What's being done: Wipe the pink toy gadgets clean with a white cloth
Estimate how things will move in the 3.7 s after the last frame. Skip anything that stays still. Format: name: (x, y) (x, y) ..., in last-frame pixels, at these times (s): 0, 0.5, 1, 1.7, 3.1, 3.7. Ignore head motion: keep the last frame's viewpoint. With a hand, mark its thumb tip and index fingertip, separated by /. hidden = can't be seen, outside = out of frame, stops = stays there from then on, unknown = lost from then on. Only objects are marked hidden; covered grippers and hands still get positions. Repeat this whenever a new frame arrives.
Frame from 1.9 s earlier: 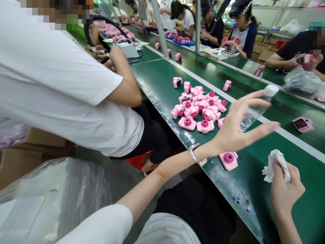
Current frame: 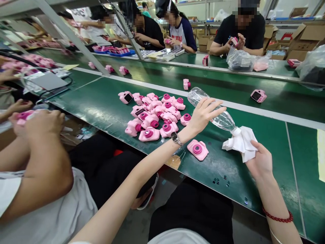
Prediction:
white cloth: (242, 142) (259, 140) (229, 161) (222, 147) (217, 163) (228, 172)
pink toy camera: (198, 150) (198, 150) (199, 159) (197, 156) (200, 157) (206, 152)
left hand: (212, 110)/(225, 109) (227, 122)/(216, 101) (200, 169)/(199, 151) (192, 147)/(202, 145) (187, 149)/(205, 148) (193, 142)/(206, 144)
right hand: (250, 140)/(245, 132) (254, 138)/(259, 131) (223, 157)/(230, 151) (219, 143)/(221, 148) (215, 162)/(211, 162) (230, 171)/(228, 172)

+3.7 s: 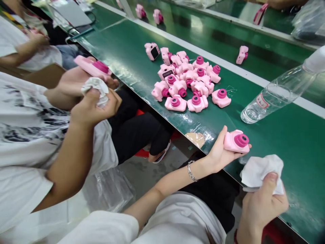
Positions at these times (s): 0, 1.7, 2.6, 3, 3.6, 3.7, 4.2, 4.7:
white cloth: (263, 172) (249, 160) (263, 167) (273, 174) (281, 167) (290, 170) (227, 171) (272, 169)
pink toy camera: (237, 142) (193, 76) (234, 144) (235, 151) (232, 153) (233, 159) (237, 151) (242, 162)
left hand: (224, 127)/(242, 134) (176, 59)/(198, 62) (226, 132)/(243, 136) (229, 137)/(246, 144) (232, 143)/(244, 148) (239, 163)/(245, 143) (241, 163)/(247, 134) (245, 141)/(250, 139)
right hand: (268, 174)/(261, 171) (253, 159)/(251, 160) (268, 167)/(262, 170) (271, 174)/(265, 175) (296, 165)/(286, 161) (304, 170)/(293, 167) (233, 177)/(224, 172) (263, 169)/(262, 161)

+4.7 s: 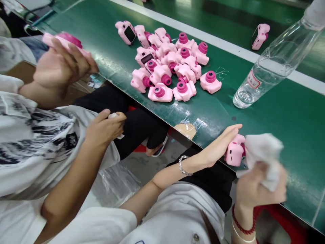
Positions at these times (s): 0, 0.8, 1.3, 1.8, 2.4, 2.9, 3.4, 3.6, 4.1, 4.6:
white cloth: (264, 156) (233, 148) (250, 141) (256, 140) (263, 138) (257, 139) (255, 140) stops
pink toy camera: (235, 150) (220, 142) (234, 128) (244, 135) (230, 136) (229, 134) (231, 134) (230, 135) (230, 136) (234, 138)
left hand: (237, 128)/(243, 126) (224, 123)/(234, 128) (244, 147)/(237, 118) (244, 133)/(251, 121) (223, 121)/(243, 123) (227, 143)/(240, 122) (223, 141)/(236, 118) (226, 141)/(240, 121) (225, 140)/(239, 124) (230, 151)/(238, 124)
right hand: (255, 157)/(253, 148) (237, 153)/(238, 142) (250, 144)/(248, 141) unknown

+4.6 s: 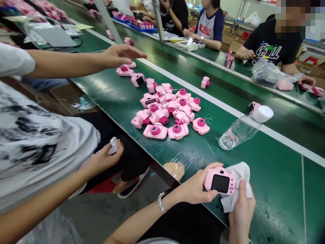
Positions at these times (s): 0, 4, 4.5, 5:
pink toy camera: (253, 108) (253, 108) (288, 119) (265, 142)
left hand: (217, 197)/(223, 167) (225, 104)/(225, 100) (292, 130)/(285, 114) (259, 117)/(271, 135)

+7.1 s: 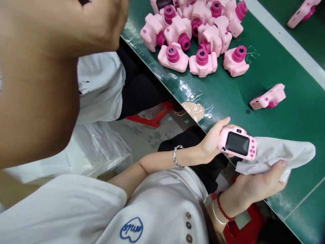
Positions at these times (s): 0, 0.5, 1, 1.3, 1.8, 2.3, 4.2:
white cloth: (277, 155) (269, 148) (277, 160) (283, 168) (280, 166) (277, 143) hidden
pink toy camera: (238, 144) (238, 145) (237, 144) (239, 151) (240, 154) (247, 148) hidden
left hand: (229, 118)/(244, 134) (235, 120)/(242, 135) (232, 111)/(245, 135) (238, 112)/(248, 141) (243, 117)/(251, 143) (249, 126)/(256, 139) (268, 89)/(268, 96)
right hand: (281, 158)/(285, 153) (260, 150)/(258, 151) unknown

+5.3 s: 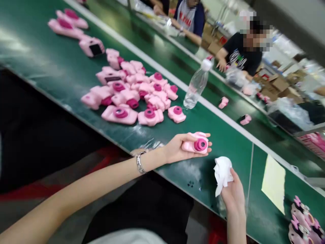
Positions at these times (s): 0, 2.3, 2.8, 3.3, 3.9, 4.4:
white cloth: (222, 173) (207, 171) (202, 166) (185, 163) (207, 155) (197, 179)
pink toy camera: (196, 144) (181, 159) (175, 162) (179, 164) (184, 167) (181, 167)
left hand: (199, 141)/(209, 138) (172, 147)/(192, 154) (169, 150)/(184, 153) unknown
right hand: (230, 167)/(225, 164) (205, 182)/(206, 163) (201, 172)/(202, 158) (183, 174)/(182, 162) (213, 159)/(209, 154) (200, 190)/(193, 180)

